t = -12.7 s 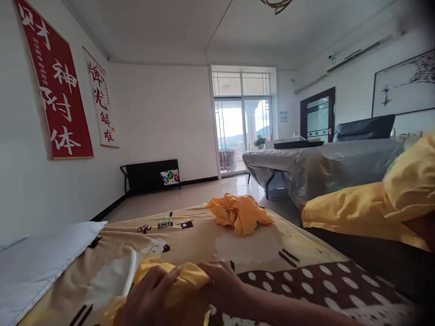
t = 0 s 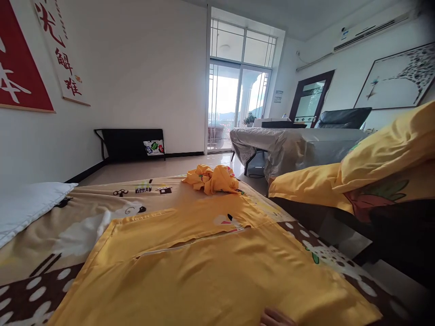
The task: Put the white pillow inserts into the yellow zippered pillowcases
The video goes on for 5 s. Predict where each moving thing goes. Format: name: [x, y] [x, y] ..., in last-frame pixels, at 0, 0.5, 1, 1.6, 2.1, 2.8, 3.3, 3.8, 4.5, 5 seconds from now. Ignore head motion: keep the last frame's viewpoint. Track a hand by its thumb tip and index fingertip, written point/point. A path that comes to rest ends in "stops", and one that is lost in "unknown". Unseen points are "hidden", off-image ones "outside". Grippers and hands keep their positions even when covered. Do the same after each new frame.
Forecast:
yellow zippered pillowcase: hidden [204, 265] [209, 263] [203, 262] [201, 263] [202, 265] [204, 269] [208, 270] [199, 260] [194, 257]

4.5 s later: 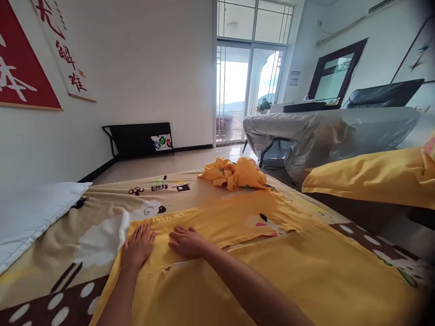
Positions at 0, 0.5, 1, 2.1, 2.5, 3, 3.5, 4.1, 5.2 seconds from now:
yellow zippered pillowcase: [235, 270] [229, 266] [228, 264] [231, 261] [231, 260] [234, 256] [239, 255] [241, 252] [235, 263]
left hand: [152, 232]/[147, 225] [172, 235]/[171, 225] [167, 234]/[165, 223] [166, 233]/[163, 222] [164, 234]/[162, 224] [198, 222]/[200, 212] [221, 212]/[215, 205] [273, 230]/[276, 230] unknown
right hand: [169, 242]/[168, 234] [191, 222]/[189, 211] [192, 236]/[187, 225] [229, 217]/[223, 213] [227, 212]/[225, 202] [237, 215]/[231, 207] unknown

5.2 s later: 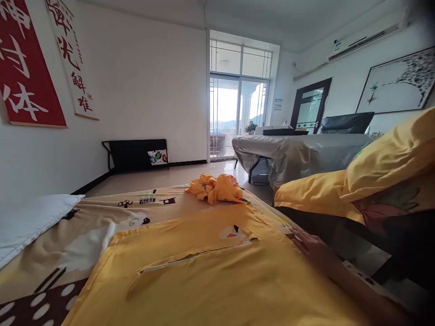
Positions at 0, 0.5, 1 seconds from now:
yellow zippered pillowcase: [207, 272] [212, 276] [212, 261]
right hand: [292, 244]/[285, 233] [261, 252]/[258, 250] [203, 285]/[195, 263]

